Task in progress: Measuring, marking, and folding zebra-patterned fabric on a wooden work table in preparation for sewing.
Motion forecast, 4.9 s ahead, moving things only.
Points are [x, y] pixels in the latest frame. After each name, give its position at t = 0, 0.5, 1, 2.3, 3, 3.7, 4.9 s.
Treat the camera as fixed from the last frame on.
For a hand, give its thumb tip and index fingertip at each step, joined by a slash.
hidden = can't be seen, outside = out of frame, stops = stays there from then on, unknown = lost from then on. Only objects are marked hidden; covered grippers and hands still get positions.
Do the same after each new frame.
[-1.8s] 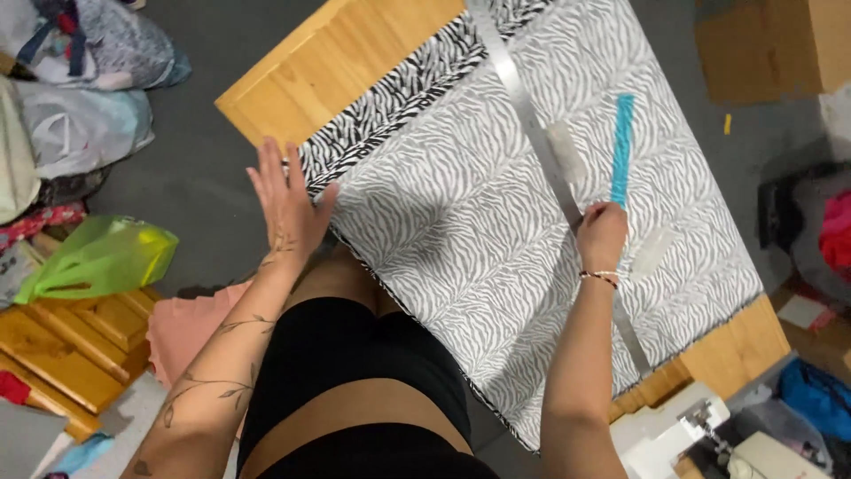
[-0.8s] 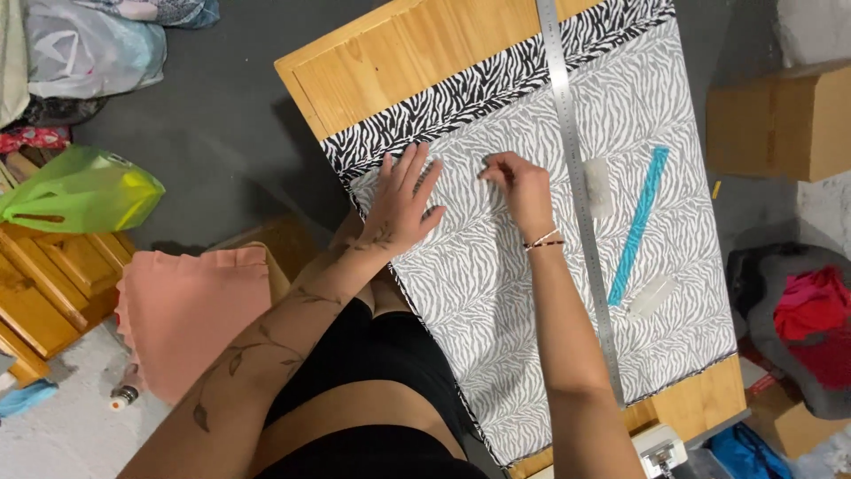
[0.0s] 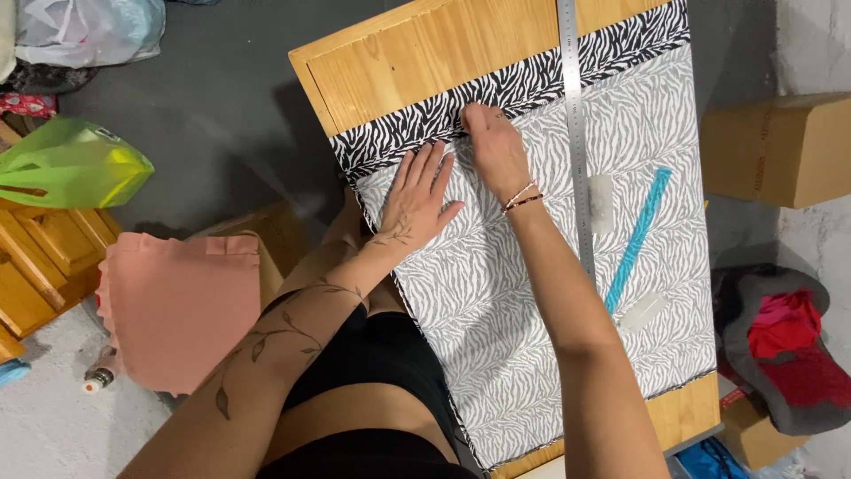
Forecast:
zebra-patterned fabric: [545, 233] [545, 233] [546, 235] [552, 250] [559, 240] stops
left hand: [467, 200]/[452, 155] [462, 199]/[453, 155] [462, 203]/[459, 165] [499, 155]/[511, 101] [504, 153]/[513, 106] [565, 153]/[580, 104] [535, 163]/[550, 122]
right hand: [471, 127]/[467, 126] [469, 132]/[466, 135] [466, 138]/[477, 140] [508, 133]/[526, 97] [577, 103]/[602, 80] [642, 51]/[683, 28] [479, 206]/[488, 198]

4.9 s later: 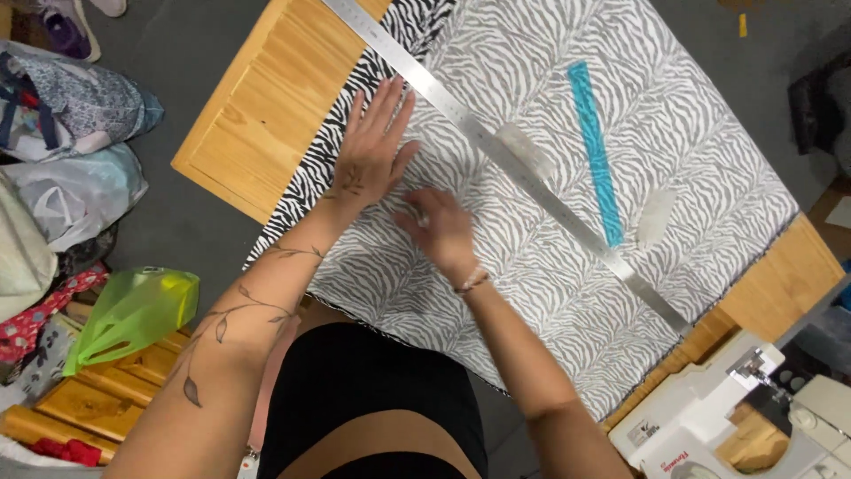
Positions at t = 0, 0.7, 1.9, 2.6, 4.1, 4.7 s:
long metal ruler: [453, 112] [453, 112] [453, 112] [459, 135] [551, 120] [595, 155]
left hand: [424, 142]/[416, 92] [428, 154]/[414, 101] [393, 142]/[371, 91] [435, 130]/[440, 113] [498, 137]/[503, 82] [490, 135]/[506, 84]
right hand: [397, 210]/[406, 195] [440, 141]/[437, 141] outside [584, 231]/[582, 231] [724, 265]/[707, 263] [743, 274]/[739, 266]

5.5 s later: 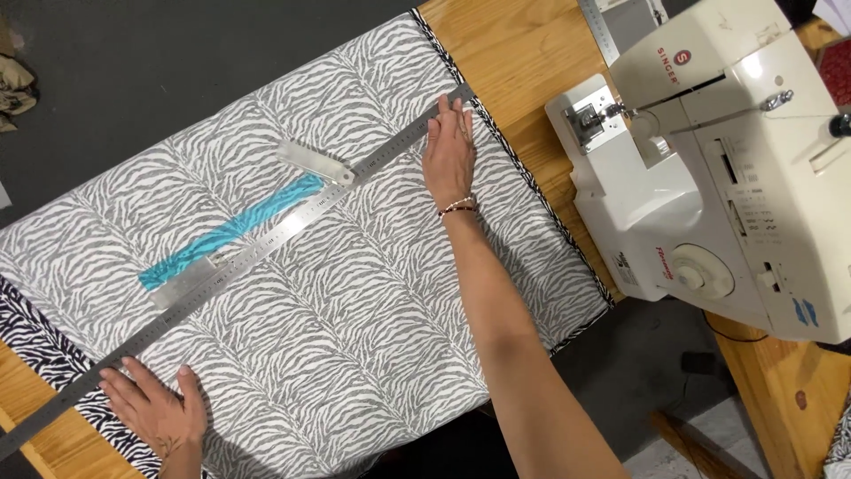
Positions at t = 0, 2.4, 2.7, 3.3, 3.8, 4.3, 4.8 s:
long metal ruler: [239, 263] [250, 240] [238, 250] [186, 292] [70, 399] [112, 335] [142, 292]
left hand: [181, 369]/[123, 360] [110, 382]/[36, 426] [117, 376]/[39, 429] [129, 371]/[41, 428] [118, 382]/[27, 434] [118, 404]/[41, 428] [80, 432]/[74, 420]
right hand: [431, 118]/[433, 119] [428, 102]/[446, 117] [427, 108]/[447, 120] [339, 185]/[345, 158] outside/[7, 395] [53, 391]/[70, 375] [57, 406]/[65, 400]

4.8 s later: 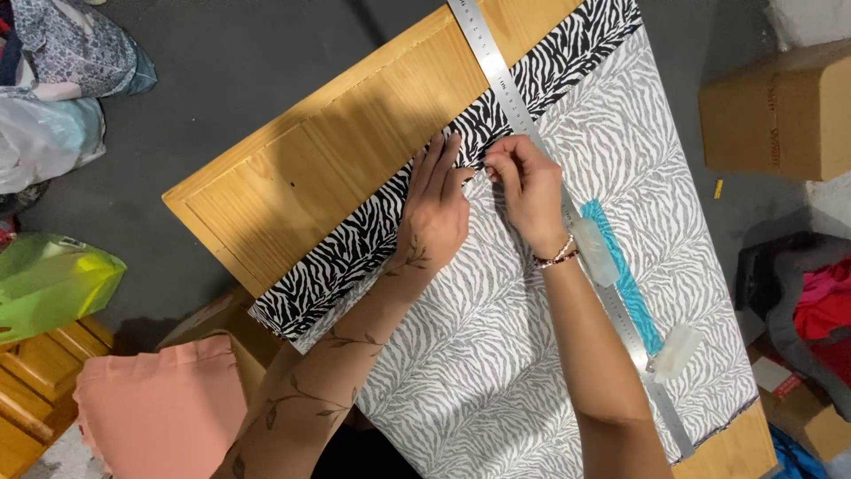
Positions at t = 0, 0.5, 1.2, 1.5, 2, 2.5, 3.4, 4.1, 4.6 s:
long metal ruler: [548, 170] [548, 170] [548, 170] [548, 170] [548, 170] [542, 187] stops
left hand: [459, 184]/[470, 173] [443, 143]/[441, 147] [441, 184]/[460, 174] [439, 175]/[462, 166] [445, 185]/[471, 166] [497, 214]/[515, 168] [536, 160]/[546, 108] [534, 180]/[541, 110] [534, 177]/[541, 110]
right hand: [487, 152]/[489, 157] [485, 161]/[487, 157] [480, 156]/[479, 165] [466, 164]/[472, 163] [624, 210]/[624, 200] [600, 305]/[612, 302] [656, 210]/[637, 214] [573, 69]/[579, 84] [575, 90]/[558, 84]

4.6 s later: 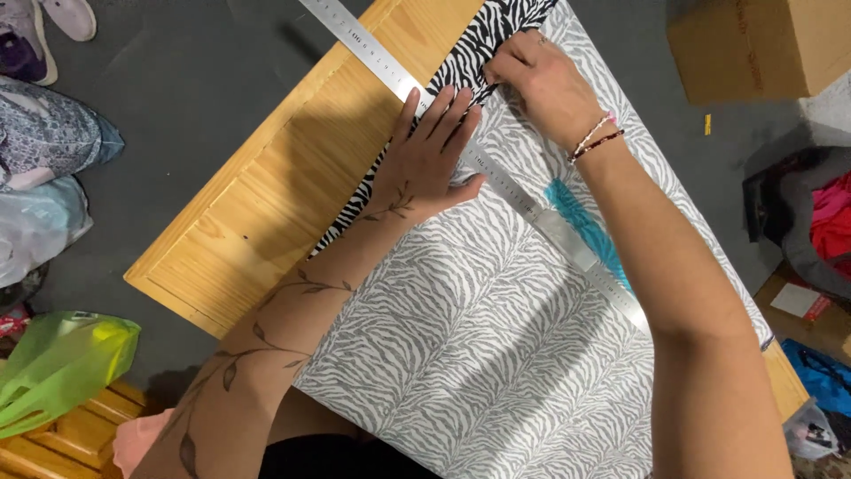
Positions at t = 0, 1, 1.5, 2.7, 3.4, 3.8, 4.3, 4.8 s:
zebra-patterned fabric: [519, 286] [519, 286] [519, 286] [519, 286] [514, 291] [520, 294] [537, 294] [537, 294]
long metal ruler: [493, 174] [493, 174] [508, 192] [578, 290] outside [695, 438] [704, 439] [704, 439]
clear plastic pin case: [566, 239] [566, 239] [566, 239] [566, 239] [566, 239] [566, 239] [566, 239] [538, 287]
left hand: [487, 173]/[477, 107] [499, 192]/[490, 105] [433, 189]/[430, 145] [479, 416]/[488, 391] [491, 435]/[525, 372] [483, 426]/[518, 361] [525, 342]/[541, 311] [525, 296]/[551, 280]
right hand: [512, 76]/[491, 74] [552, 77]/[546, 77] [591, 300]/[606, 290] [630, 396]/[640, 379] outside outside [650, 411]/[655, 396] [540, 302]/[556, 291]

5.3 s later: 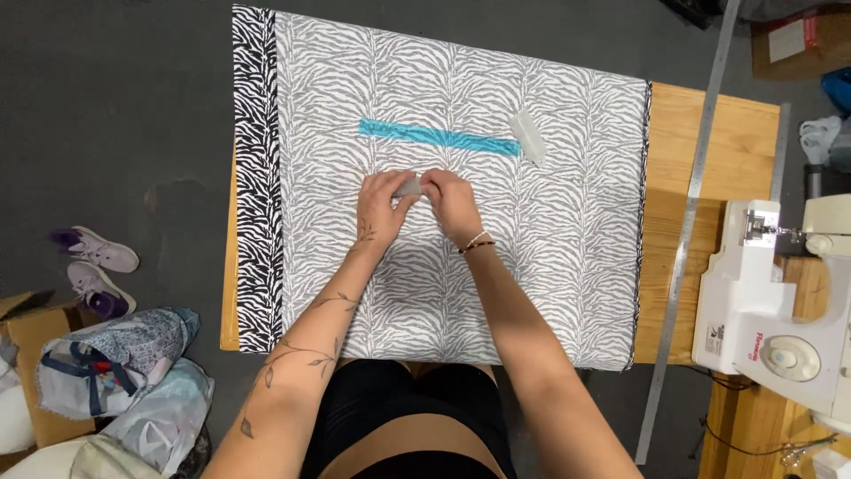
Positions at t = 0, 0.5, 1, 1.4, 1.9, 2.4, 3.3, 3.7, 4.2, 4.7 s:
clear plastic pin case: [407, 188] [355, 202] [361, 250] [380, 272] [383, 275] [393, 285] [375, 281] [378, 264] [392, 264] [399, 255]
translucent plastic case lid: [528, 137] [529, 134] [425, 221] [423, 266] [425, 272] [428, 272] [387, 247] [393, 231] [466, 208] [415, 226]
left hand: [416, 195]/[415, 174] [374, 205]/[358, 185] [378, 253]/[367, 229] [395, 281]/[392, 254] [397, 281]/[397, 255] [412, 297]/[403, 250] [392, 289]/[385, 277] [397, 270]/[380, 277] [416, 267]/[394, 269] [420, 263]/[407, 245]
right hand: [418, 185]/[421, 186] [499, 156]/[519, 133] [432, 236]/[423, 207] [426, 281]/[411, 259] [426, 291]/[413, 268] [428, 295]/[419, 271] [429, 145]/[433, 145] [411, 180]/[408, 176] [456, 198]/[449, 201] [406, 254]/[408, 251]

